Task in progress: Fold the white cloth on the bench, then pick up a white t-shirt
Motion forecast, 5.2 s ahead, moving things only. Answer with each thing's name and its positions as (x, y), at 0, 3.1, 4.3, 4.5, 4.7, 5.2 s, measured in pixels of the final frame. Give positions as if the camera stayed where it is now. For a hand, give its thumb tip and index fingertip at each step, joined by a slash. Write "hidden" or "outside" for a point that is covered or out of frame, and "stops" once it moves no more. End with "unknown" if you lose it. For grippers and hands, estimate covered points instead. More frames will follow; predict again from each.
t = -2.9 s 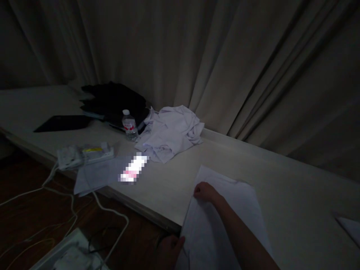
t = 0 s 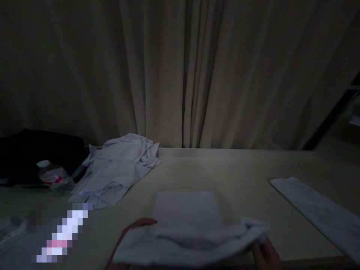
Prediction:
folded white cloth: (188, 231) (188, 262) outside outside outside (187, 234)
right hand: (242, 235)/(236, 229) (227, 236)/(224, 234) unknown

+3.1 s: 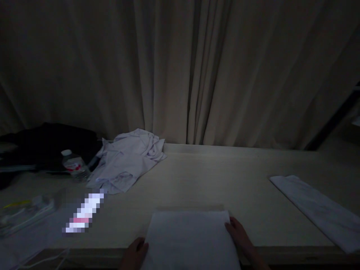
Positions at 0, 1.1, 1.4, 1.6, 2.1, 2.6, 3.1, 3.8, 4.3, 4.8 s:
folded white cloth: (190, 241) (191, 250) (191, 252) (191, 252) (191, 215) (192, 214) (191, 214) (195, 220) stops

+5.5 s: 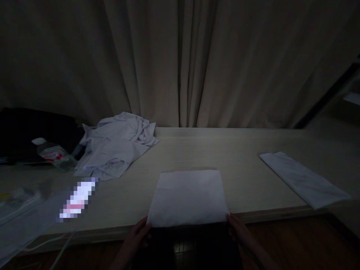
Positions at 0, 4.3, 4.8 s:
folded white cloth: (189, 199) (184, 206) (181, 207)
right hand: (227, 215)/(224, 220) (190, 231)/(190, 234) (197, 226)/(195, 224)

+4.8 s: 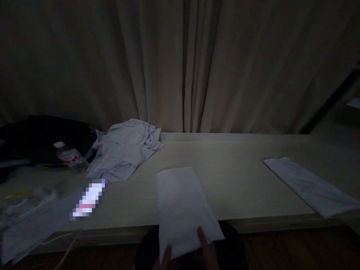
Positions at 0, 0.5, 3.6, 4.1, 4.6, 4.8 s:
folded white cloth: (184, 210) (185, 206) (167, 216) (169, 211) (171, 208) (178, 205)
right hand: (201, 228)/(199, 227) (209, 227)/(206, 235) (202, 197)/(203, 198) (207, 198)/(208, 196) (207, 202)/(206, 204) (213, 205)/(213, 207)

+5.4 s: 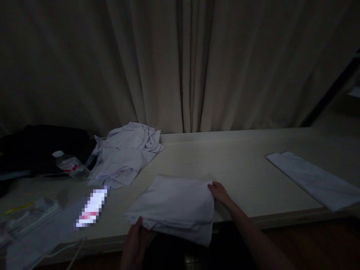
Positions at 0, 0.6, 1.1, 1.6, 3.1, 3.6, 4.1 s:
folded white cloth: (177, 206) (176, 205) (178, 210) (181, 212) (182, 210) (192, 205) (194, 203)
left hand: (146, 225)/(148, 219) (191, 231)/(189, 227) (189, 226)/(194, 225) (195, 230)/(197, 227) (163, 229)/(160, 225) unknown
right hand: (208, 186)/(207, 189) (207, 199)/(208, 203) (209, 225)/(206, 227) (215, 219)/(208, 226) (210, 196)/(213, 198) (210, 181)/(210, 175) unknown

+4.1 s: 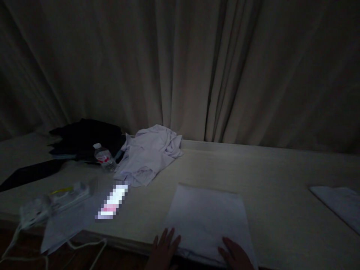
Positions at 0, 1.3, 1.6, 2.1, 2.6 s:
left hand: (179, 263)/(181, 238) (192, 216)/(188, 200) (193, 215)/(189, 199) (194, 205)/(188, 196) (198, 214)/(195, 198)

